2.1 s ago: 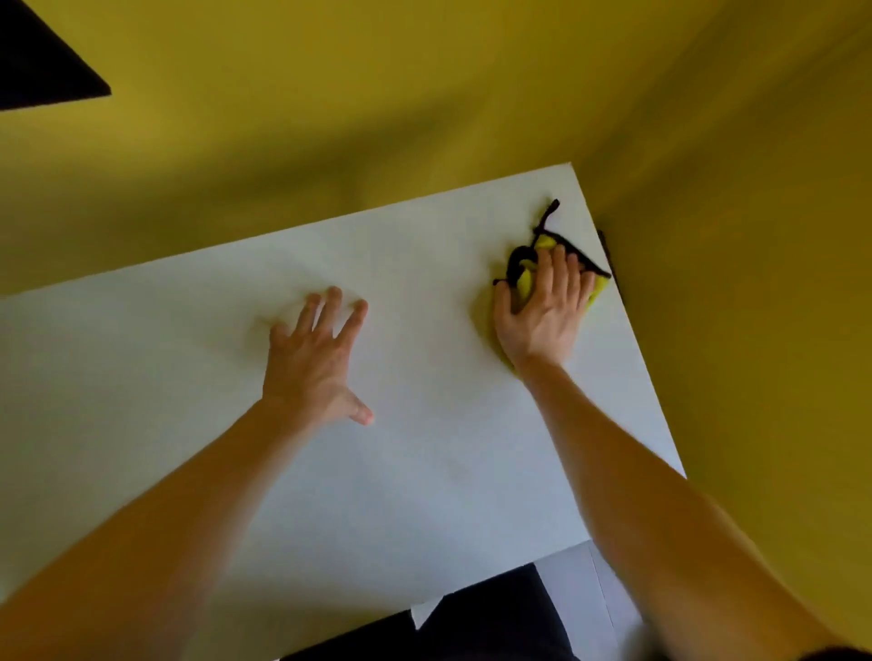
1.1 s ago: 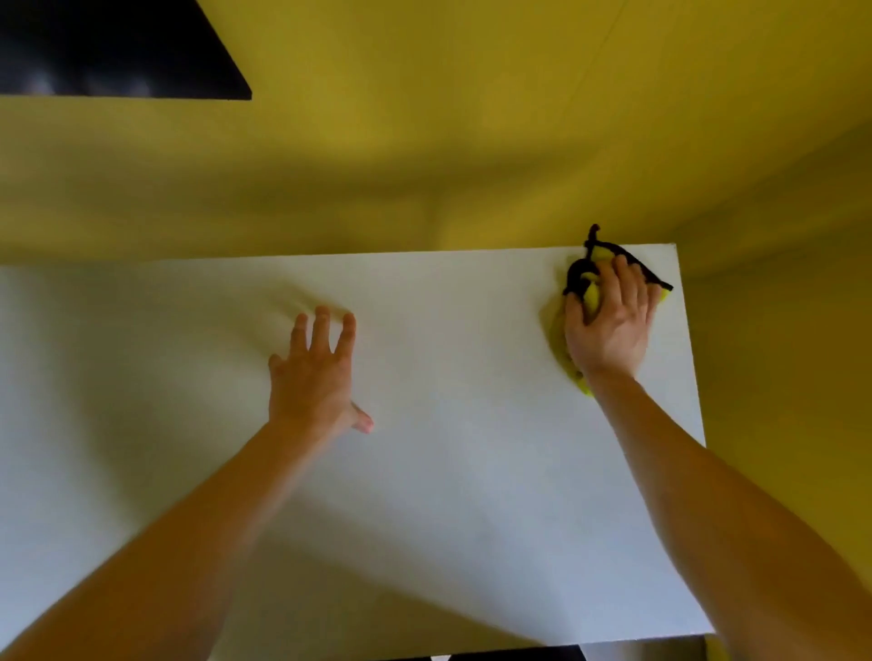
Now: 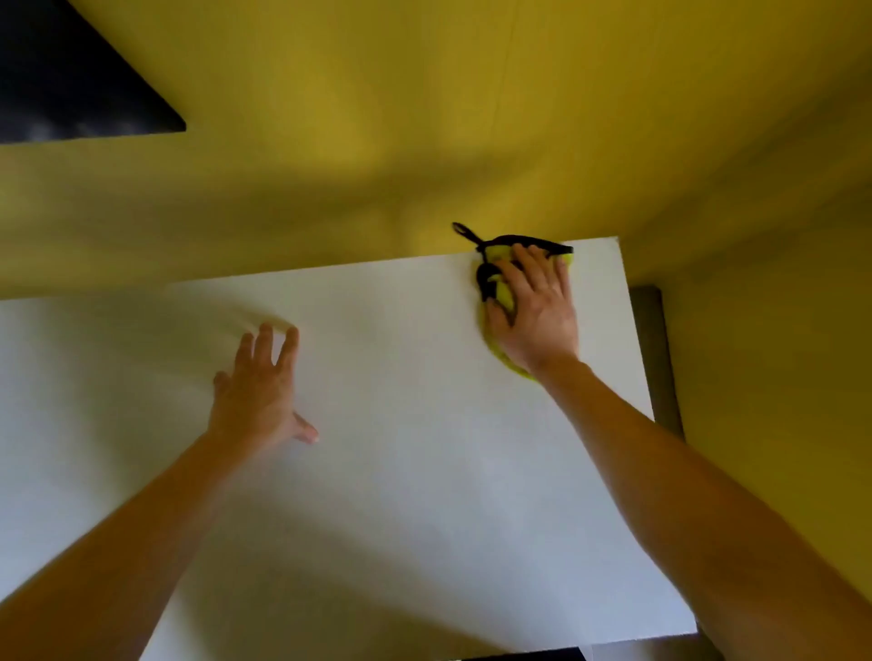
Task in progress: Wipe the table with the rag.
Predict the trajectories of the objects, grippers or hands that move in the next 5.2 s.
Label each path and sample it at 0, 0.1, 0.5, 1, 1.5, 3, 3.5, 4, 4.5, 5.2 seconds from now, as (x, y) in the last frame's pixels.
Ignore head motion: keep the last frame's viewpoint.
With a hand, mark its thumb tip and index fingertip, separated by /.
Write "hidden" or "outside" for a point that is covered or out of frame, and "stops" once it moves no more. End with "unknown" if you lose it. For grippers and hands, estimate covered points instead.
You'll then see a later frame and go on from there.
yellow rag with black trim: (518, 293) (603, 288) (586, 424) (624, 423) (612, 344) (647, 545) (627, 420) (604, 304) (595, 269) (602, 289)
left hand: (325, 439)/(290, 320) (343, 435)/(321, 314) (494, 438)/(501, 308) (495, 439)/(503, 308) (499, 440)/(507, 309) (460, 523)/(483, 427) (506, 384)/(525, 347) stops
right hand: (494, 300)/(503, 260) (572, 285)/(594, 256) (551, 429)/(572, 385) (585, 433)/(612, 392) (573, 353)/(602, 318) (622, 518)/(673, 520) (605, 402)/(655, 397) (591, 294)/(626, 285) (577, 251)/(610, 244) (586, 279)/(621, 263)

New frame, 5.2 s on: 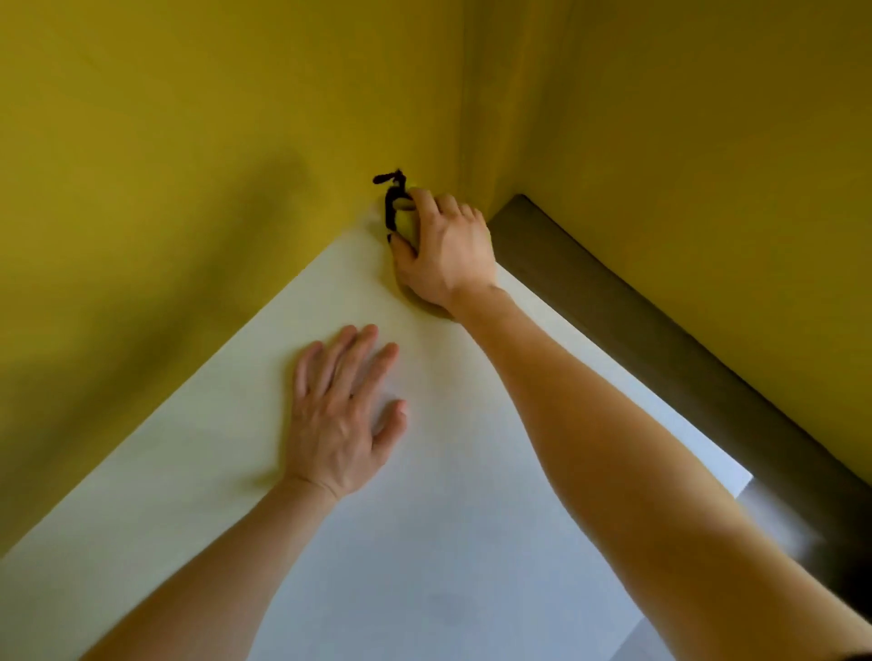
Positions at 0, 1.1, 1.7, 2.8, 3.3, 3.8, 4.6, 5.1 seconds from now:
yellow rag with black trim: (420, 234) (696, 462) (708, 505) (681, 561) (612, 657) outside outside outside
left hand: (397, 390)/(385, 338) (575, 559)/(587, 512) (572, 558)/(591, 516) (568, 556)/(576, 519) outside outside outside outside
right hand: (395, 237)/(417, 199) (679, 460)/(722, 435) (708, 493)/(768, 470) (681, 557)/(728, 518) outside/(664, 603) outside outside outside

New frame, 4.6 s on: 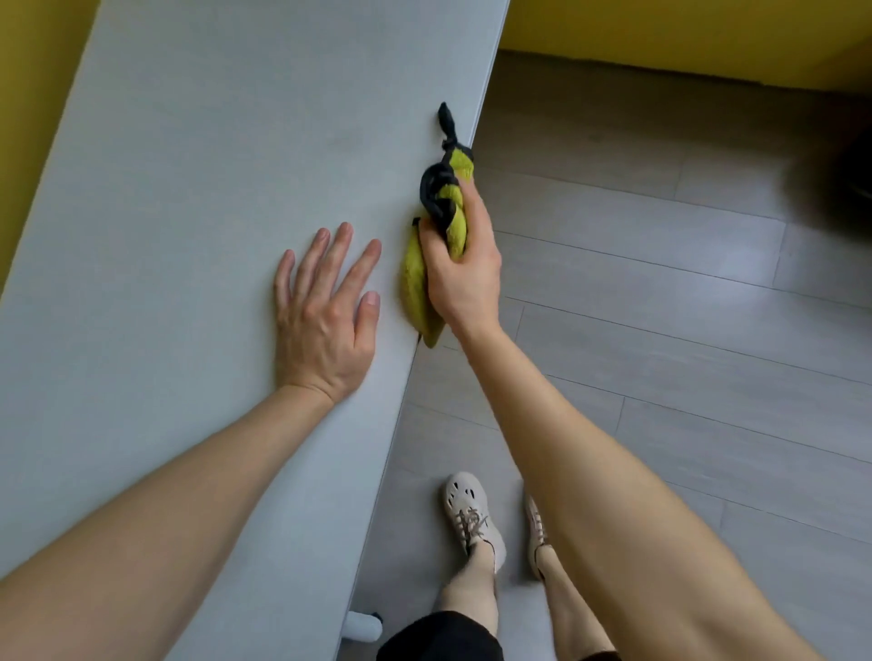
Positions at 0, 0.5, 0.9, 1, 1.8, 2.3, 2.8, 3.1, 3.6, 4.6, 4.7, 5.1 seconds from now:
yellow rag with black trim: (439, 238) (410, 371) (386, 444) (362, 528) (363, 517) outside outside (326, 650) outside outside outside outside
left hand: (367, 285)/(368, 235) (364, 290)/(361, 251) (321, 391)/(324, 352) (303, 455)/(299, 413) (292, 511)/(279, 455) (288, 518)/(290, 462) outside outside outside outside outside outside
right hand: (427, 222)/(452, 167) (393, 367)/(410, 307) (369, 449)/(392, 385) (344, 544)/(366, 469) (343, 535)/(362, 467) outside outside outside/(322, 612) outside outside outside outside

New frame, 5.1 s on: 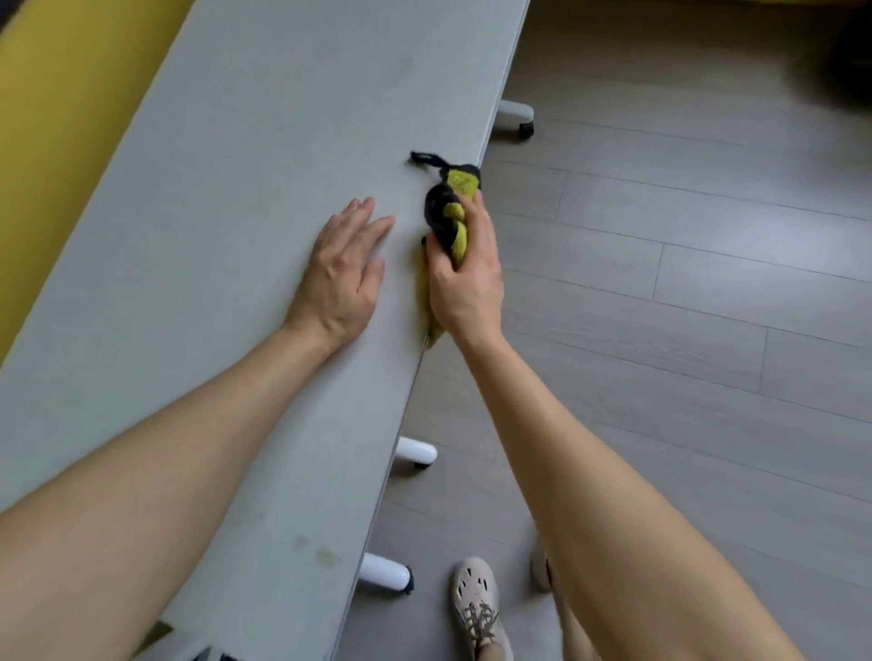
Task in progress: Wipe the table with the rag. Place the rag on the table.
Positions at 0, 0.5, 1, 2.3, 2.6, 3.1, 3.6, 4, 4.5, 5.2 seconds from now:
yellow rag with black trim: (448, 234) (422, 324) (372, 497) outside outside outside outside (51, 564) outside (37, 522)
left hand: (376, 256)/(386, 219) (324, 424)/(332, 372) (326, 429)/(335, 379) outside/(323, 575) outside outside outside (14, 536)/(18, 564) outside (20, 499)/(12, 522)
right hand: (434, 236)/(454, 189) (405, 330)/(430, 280) (353, 504)/(362, 448) outside outside (134, 631)/(124, 474) outside (73, 456)/(56, 424) (88, 461)/(47, 447) (87, 459)/(30, 445)

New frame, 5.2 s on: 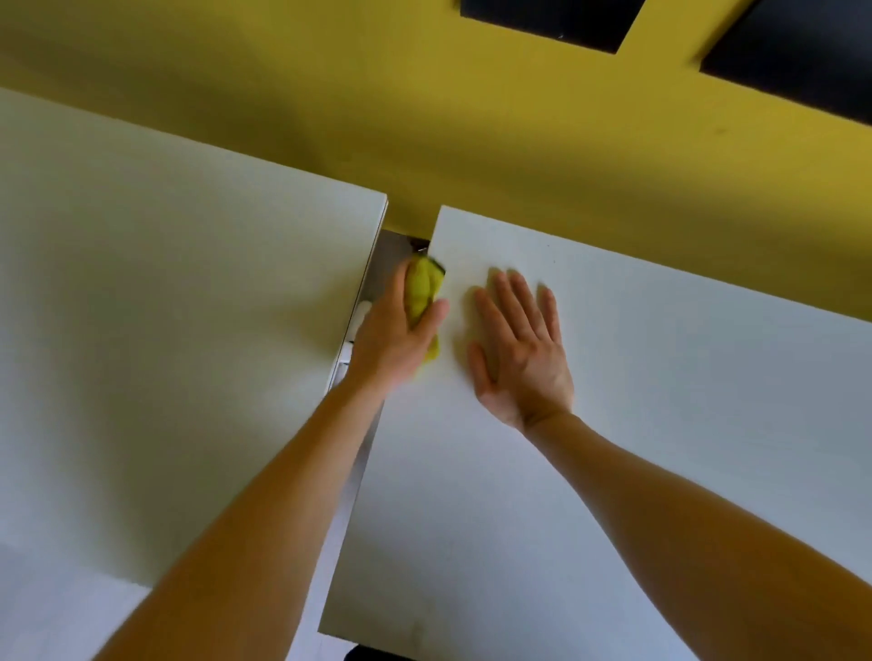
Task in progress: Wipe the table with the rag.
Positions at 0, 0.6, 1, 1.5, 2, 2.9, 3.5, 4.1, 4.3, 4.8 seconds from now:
yellow rag with black trim: (422, 300) (371, 450) (401, 376) (387, 423) (399, 388) (396, 372) (566, 289) (479, 241) (465, 236) (441, 228)
left hand: (446, 297)/(418, 263) (399, 446)/(381, 417) (426, 376)/(397, 332) (410, 429)/(377, 382) (426, 386)/(392, 343) (421, 372)/(390, 330) (514, 297)/(475, 248) (459, 351)/(444, 305) stops
right hand: (478, 339)/(491, 284) (465, 336)/(482, 285) (465, 333)/(481, 298) (444, 452)/(474, 391) (446, 451)/(478, 388) (481, 344)/(503, 313) (594, 279)/(592, 246) (463, 236)/(492, 206) (449, 227)/(480, 220) (420, 210)/(450, 214)

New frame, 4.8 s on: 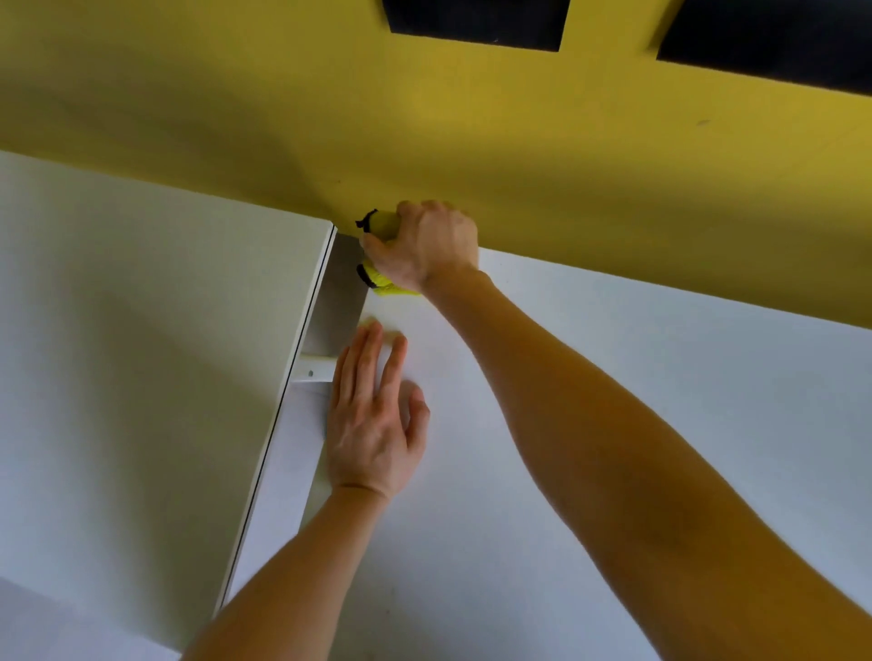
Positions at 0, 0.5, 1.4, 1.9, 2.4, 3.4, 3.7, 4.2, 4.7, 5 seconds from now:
yellow rag with black trim: (392, 251) (392, 252) (587, 291) (414, 254) (501, 274) (749, 328) (704, 317) outside (819, 343) (715, 320)
left hand: (409, 381)/(389, 332) (410, 382)/(391, 332) (413, 388)/(391, 332) (412, 386)/(393, 333) (429, 395)/(435, 352) (612, 424)/(604, 371) stops
right hand: (365, 235)/(404, 236) (369, 237)/(406, 240) (573, 258)/(600, 279) (392, 232)/(427, 241) (480, 252)/(507, 261) (737, 300)/(754, 312) (695, 292)/(712, 310) (868, 324)/outside (814, 318)/(825, 325) (703, 287)/(719, 304)

